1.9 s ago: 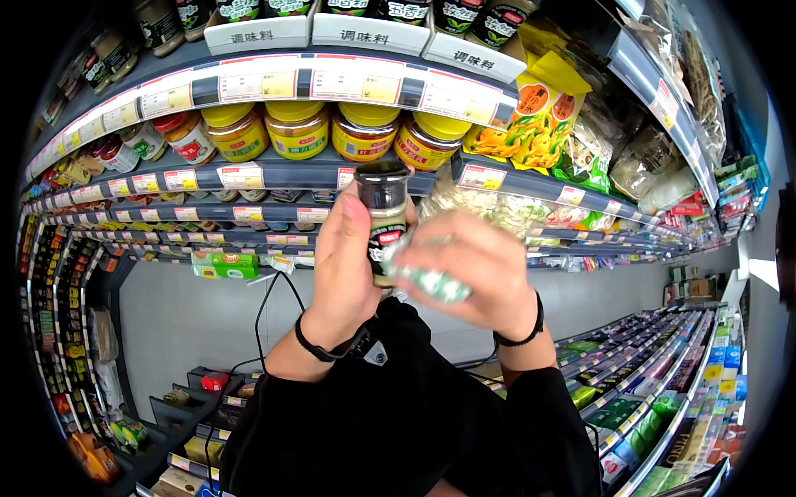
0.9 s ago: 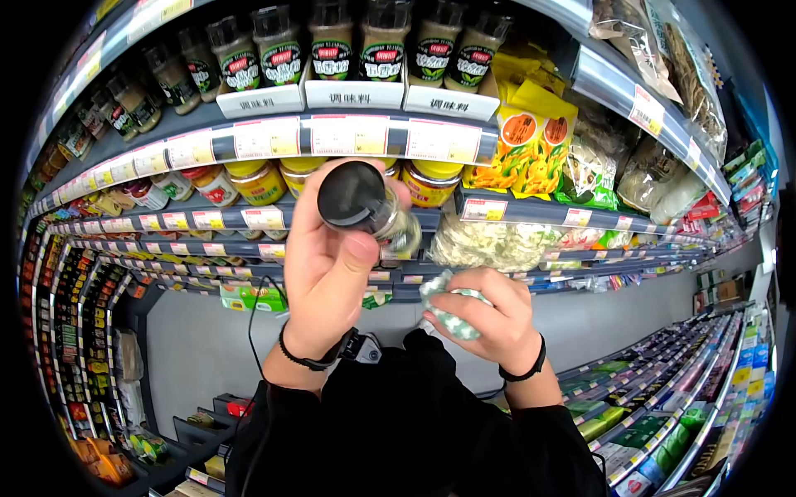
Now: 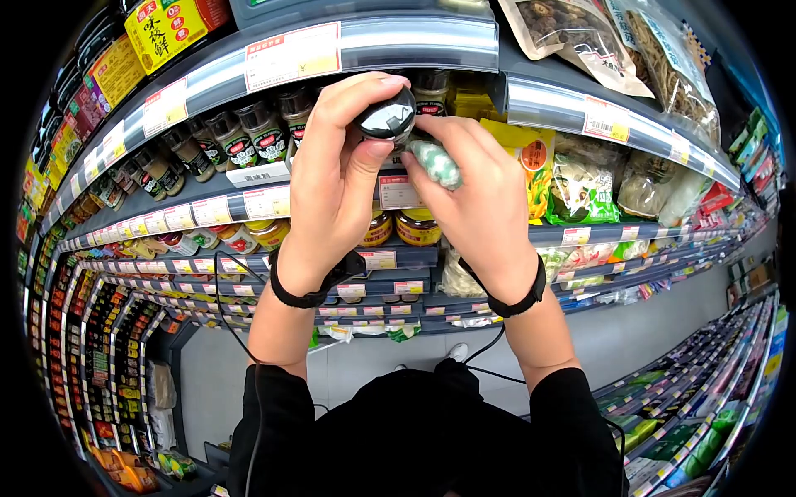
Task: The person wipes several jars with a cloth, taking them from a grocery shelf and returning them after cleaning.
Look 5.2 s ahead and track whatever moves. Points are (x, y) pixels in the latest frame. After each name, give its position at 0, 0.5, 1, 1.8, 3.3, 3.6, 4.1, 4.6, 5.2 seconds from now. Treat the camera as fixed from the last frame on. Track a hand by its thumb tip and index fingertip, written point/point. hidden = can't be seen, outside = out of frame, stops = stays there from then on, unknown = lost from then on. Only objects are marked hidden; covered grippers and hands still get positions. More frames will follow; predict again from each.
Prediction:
glass spice jar with black cap: (388, 118) (403, 108) (404, 102) (408, 117) (388, 121) stops
glass spice jar with black cap: hidden hidden hidden hidden outside outside outside (528, 255) (459, 479)
green and white cloth: (434, 162) (430, 152) (422, 147) (415, 157) outside outside outside (560, 306) (489, 450)
left hand: (392, 132)/(394, 80) (408, 120)/(408, 76) (400, 109)/(409, 70) (394, 113)/(413, 71) (375, 239)/(377, 210) (375, 274)/(375, 249) (524, 308)/(555, 286) (459, 297)/(435, 255) (538, 362)/(549, 365)
right hand: (413, 155)/(422, 121) (411, 147)/(426, 116) (406, 143)/(424, 128) (411, 161)/(428, 148) outside outside outside (526, 343)/(532, 280) (499, 495)/(453, 484)

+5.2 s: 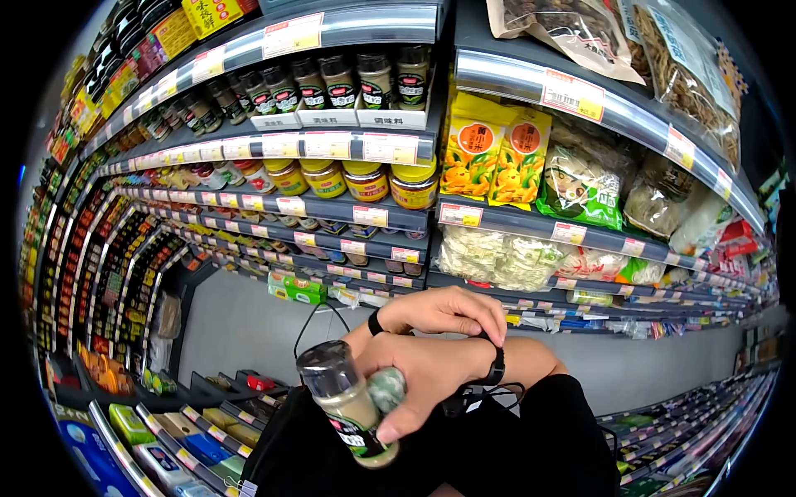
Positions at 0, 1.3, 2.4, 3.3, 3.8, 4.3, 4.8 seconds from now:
glass spice jar with black cap: (347, 405) (481, 231) (474, 202) (419, 241) (424, 263) (412, 273) (407, 251)
green and white cloth: (386, 389) (498, 262) (482, 230) (471, 237) (450, 251) (459, 250) (433, 231)
left hand: (481, 334)/(493, 342) (493, 305)/(502, 291) (489, 328)/(497, 293) (408, 245)/(430, 228) (412, 264)/(429, 261) (387, 267)/(427, 269) (389, 236)/(420, 238)
right hand: (374, 437)/(344, 412) (445, 258)/(448, 211) (449, 220)/(464, 194) (446, 247)/(462, 204) (435, 256)/(436, 234) (447, 252)/(437, 232) (423, 242)/(417, 212)

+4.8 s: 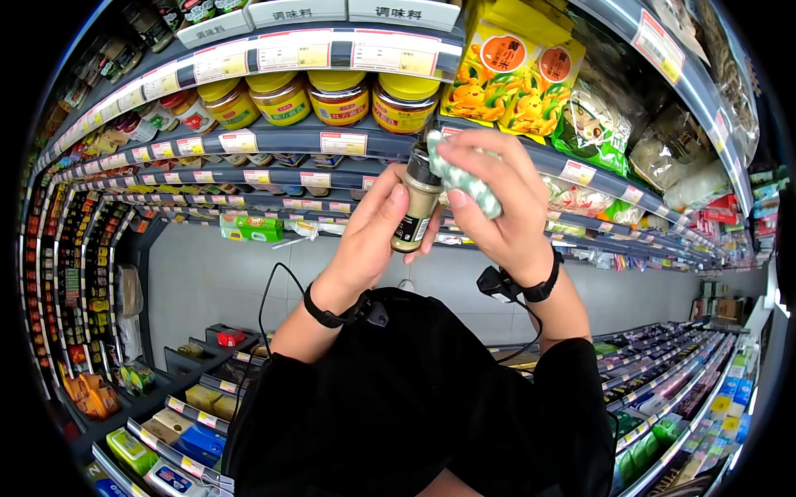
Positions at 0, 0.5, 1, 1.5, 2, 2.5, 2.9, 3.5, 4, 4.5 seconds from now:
glass spice jar with black cap: (418, 199) (399, 169) (391, 159) (410, 182) (411, 172) (383, 152) (393, 147) (487, 115) outside outside
green and white cloth: (464, 175) (443, 246) (425, 238) (449, 197) (495, 215) (443, 258) (439, 245) (508, 165) (481, 75) (453, 10)
left hand: (395, 179)/(431, 178) (375, 153)/(413, 151) (362, 148)/(406, 134) (381, 148)/(415, 129) (361, 125)/(421, 98) (322, 101)/(397, 76) (318, 98)/(405, 81) (497, 159)/(497, 38) (391, 38)/outside (402, 37)/outside
right hand: (444, 188)/(443, 147) (428, 252)/(424, 229) (409, 239)/(415, 221) (421, 195)/(433, 169) (458, 224)/(476, 195) (420, 265)/(432, 247) (432, 242)/(416, 232) (440, 136)/(484, 62) outside outside

